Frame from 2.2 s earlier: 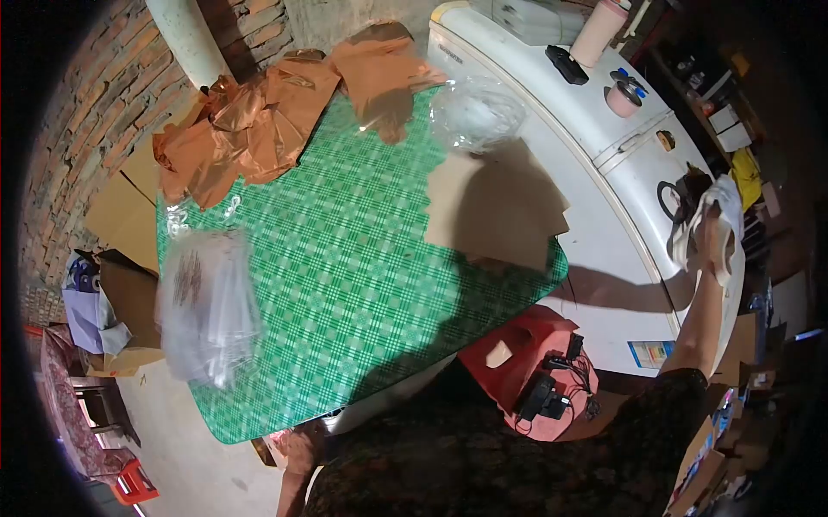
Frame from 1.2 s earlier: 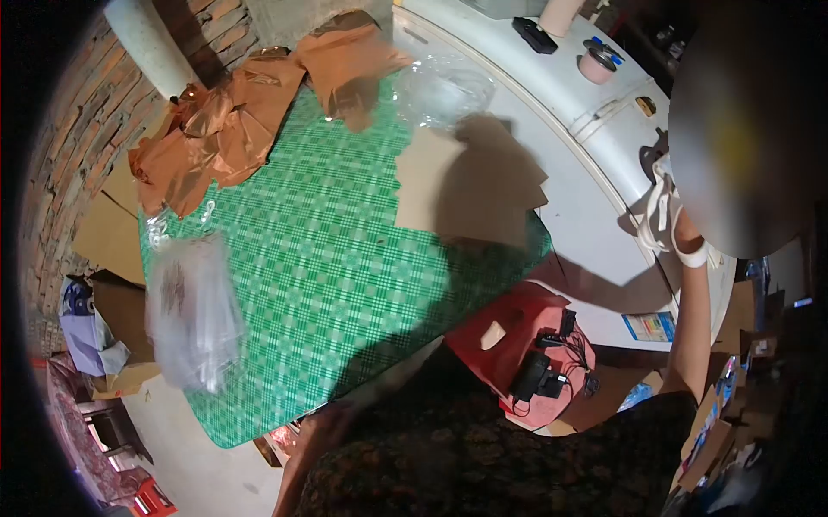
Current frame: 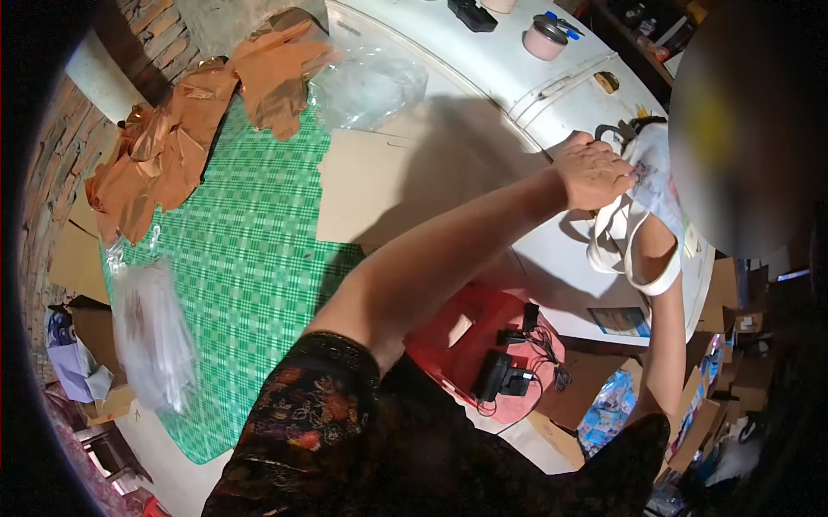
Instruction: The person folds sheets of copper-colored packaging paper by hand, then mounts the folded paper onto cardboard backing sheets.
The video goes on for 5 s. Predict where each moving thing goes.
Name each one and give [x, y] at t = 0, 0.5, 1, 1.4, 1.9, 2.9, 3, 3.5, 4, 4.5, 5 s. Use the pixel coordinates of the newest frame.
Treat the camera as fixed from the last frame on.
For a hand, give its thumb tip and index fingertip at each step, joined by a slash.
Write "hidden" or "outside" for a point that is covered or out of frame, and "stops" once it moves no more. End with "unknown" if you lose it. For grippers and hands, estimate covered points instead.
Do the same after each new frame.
white printed cloth tote bag: [651, 187] [652, 157] [650, 152] [648, 159] [630, 156] [630, 156] [630, 156] [650, 162] [665, 170] [675, 188] [650, 225]
small clear plastic bag: hidden hidden [631, 240] [538, 273] [234, 271] [207, 372] [235, 365] [274, 325] [271, 369] [345, 331] hidden
left hand: [625, 183]/[621, 175] [656, 133]/[638, 141] [639, 158]/[634, 152] [614, 124]/[618, 129] [207, 292]/[227, 301] [166, 375]/[175, 339] [232, 392]/[223, 352] [272, 360]/[273, 346] [254, 359]/[271, 351] [351, 309]/[335, 258] [639, 197]/[633, 162]
right hand: [635, 217]/[638, 188] [630, 167]/[631, 139] [592, 271]/[602, 256] [577, 258]/[578, 228] [261, 192]/[250, 210] [284, 277]/[285, 283] [367, 248]/[368, 247] [669, 234]/[676, 224] [724, 187]/[723, 192] [749, 171]/[757, 183] [712, 208]/[731, 208]

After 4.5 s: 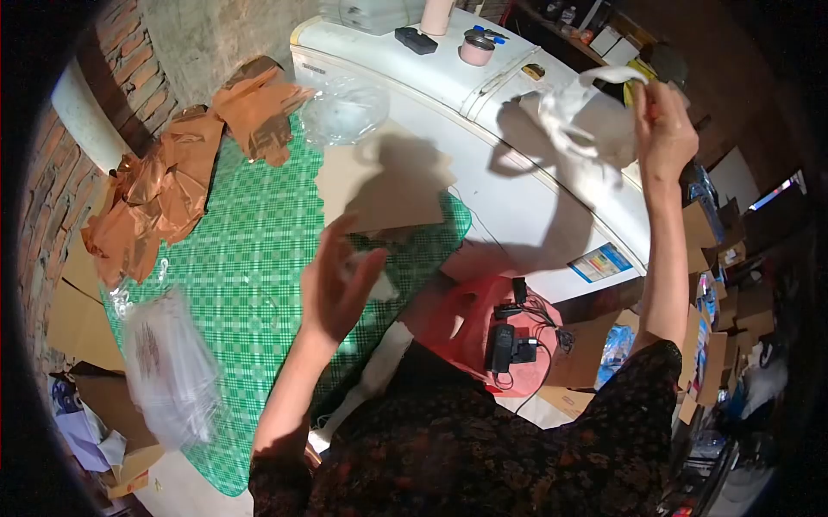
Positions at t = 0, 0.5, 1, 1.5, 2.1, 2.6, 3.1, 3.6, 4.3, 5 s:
white printed cloth tote bag: [589, 119] [577, 149] [598, 135] [604, 123] [613, 118] [610, 118] [601, 129] [598, 128] [593, 143] [593, 143]
small clear plastic bag: [373, 278] hidden hidden hidden hidden [297, 245] [285, 269] [281, 311] [302, 347] [316, 337]
left hand: [376, 257]/[358, 219] [566, 135]/[555, 114] [587, 102]/[597, 105] [578, 99]/[592, 100] [501, 112]/[500, 103] [286, 208]/[297, 206] [270, 282]/[271, 259] [240, 307]/[252, 285] [269, 320]/[286, 300] [274, 339]/[298, 329]
right hand: [635, 85]/[646, 90] [615, 118]/[631, 113] [577, 137]/[572, 119] [558, 107]/[561, 95] [599, 162]/[601, 149] [593, 154]/[593, 137] [588, 151]/[585, 132] [596, 165]/[590, 142] [304, 319]/[290, 302] [320, 325]/[309, 315]

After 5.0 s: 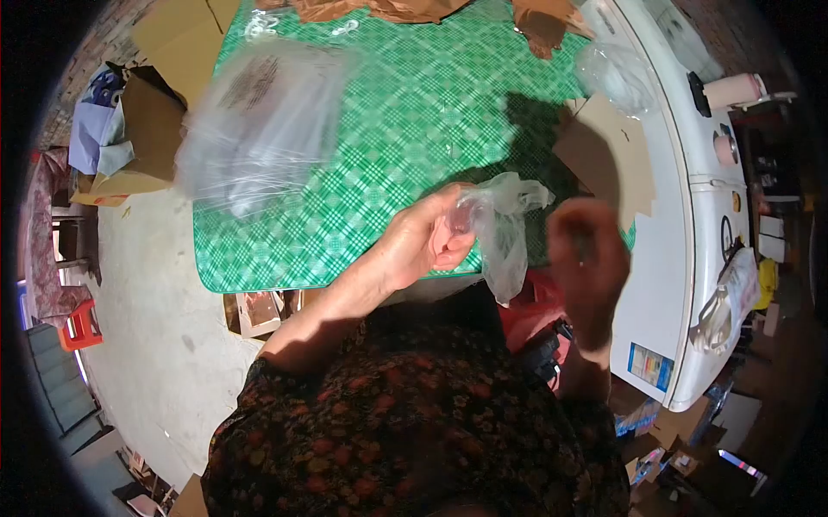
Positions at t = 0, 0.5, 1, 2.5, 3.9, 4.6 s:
left hand: [453, 188]/[484, 202] [468, 190]/[484, 212] [461, 178]/[467, 203] [168, 123]/[160, 106] outside outside
right hand: [542, 228]/[548, 212] [472, 251]/[488, 209] [474, 231]/[483, 206] [329, 228]/[290, 86] outside [407, 12]/[406, 3]

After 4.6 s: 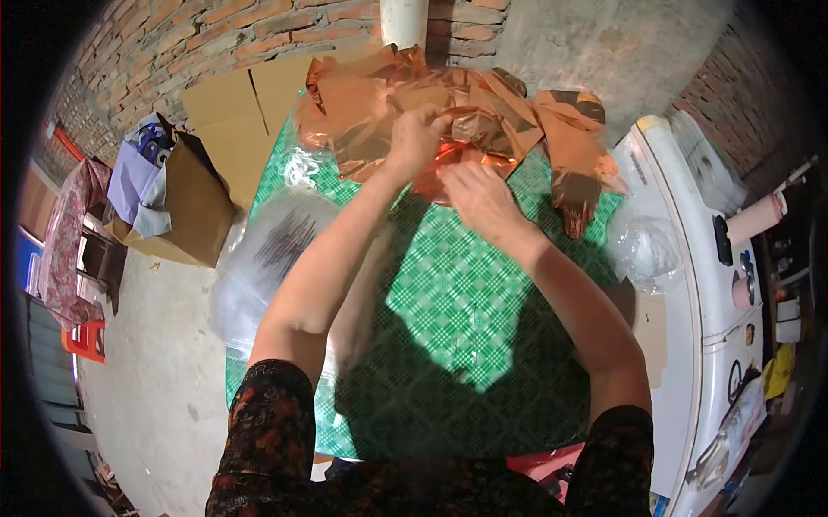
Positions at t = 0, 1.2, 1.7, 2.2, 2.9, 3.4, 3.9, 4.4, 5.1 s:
copper foil sheet, A-shaped: [459, 123] [189, 87] [354, 128] [422, 113] [432, 333] [422, 297] [445, 317] [450, 328] [447, 313]
right hand: [447, 195]/[447, 182] [445, 131]/[457, 105] [487, 155]/[442, 110] [591, 186]/[576, 172] [543, 346]/[536, 335] [509, 380]/[524, 370] [530, 488]/[535, 473] [482, 417]/[498, 385] [471, 350]/[508, 310]

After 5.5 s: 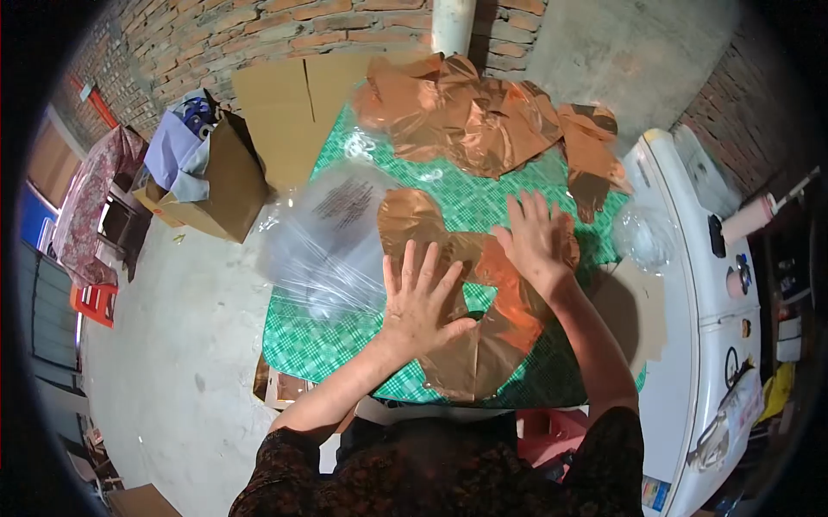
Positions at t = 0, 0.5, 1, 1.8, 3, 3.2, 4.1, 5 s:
copper foil sheet, A-shaped: [476, 284] [455, 284] stops
left hand: [470, 323]/[458, 265] [402, 185]/[398, 151] [396, 151]/[396, 135] [403, 129]/[405, 132] stops
right hand: [497, 230]/[512, 198] [481, 158]/[491, 143] [420, 157]/[420, 147] [419, 133]/[426, 136] [420, 130]/[430, 136] [421, 127]/[428, 132] [418, 142]/[419, 137] [420, 129]/[423, 135]

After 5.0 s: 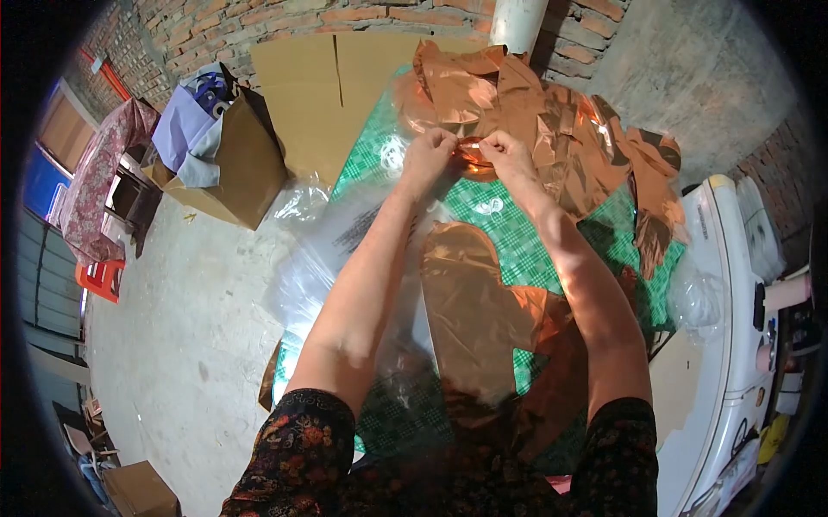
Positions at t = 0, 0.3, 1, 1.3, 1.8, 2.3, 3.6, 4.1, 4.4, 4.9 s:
copper foil sheet: [463, 103] [463, 104] [462, 98] [470, 90] [484, 73] [493, 64] [525, 195] [554, 356] [556, 370] [556, 381]
left hand: [451, 138]/[452, 142] [459, 140]/[457, 142] [457, 136]/[458, 140] [473, 107]/[461, 104] [470, 54]/[470, 57] [468, 38]/[472, 43] unknown
right hand: [480, 142]/[481, 150] [479, 140]/[480, 144] [473, 164]/[471, 148] [473, 157]/[476, 154] [455, 132]/[468, 127] [431, 113]/[443, 85] [602, 112]/[558, 132] unknown

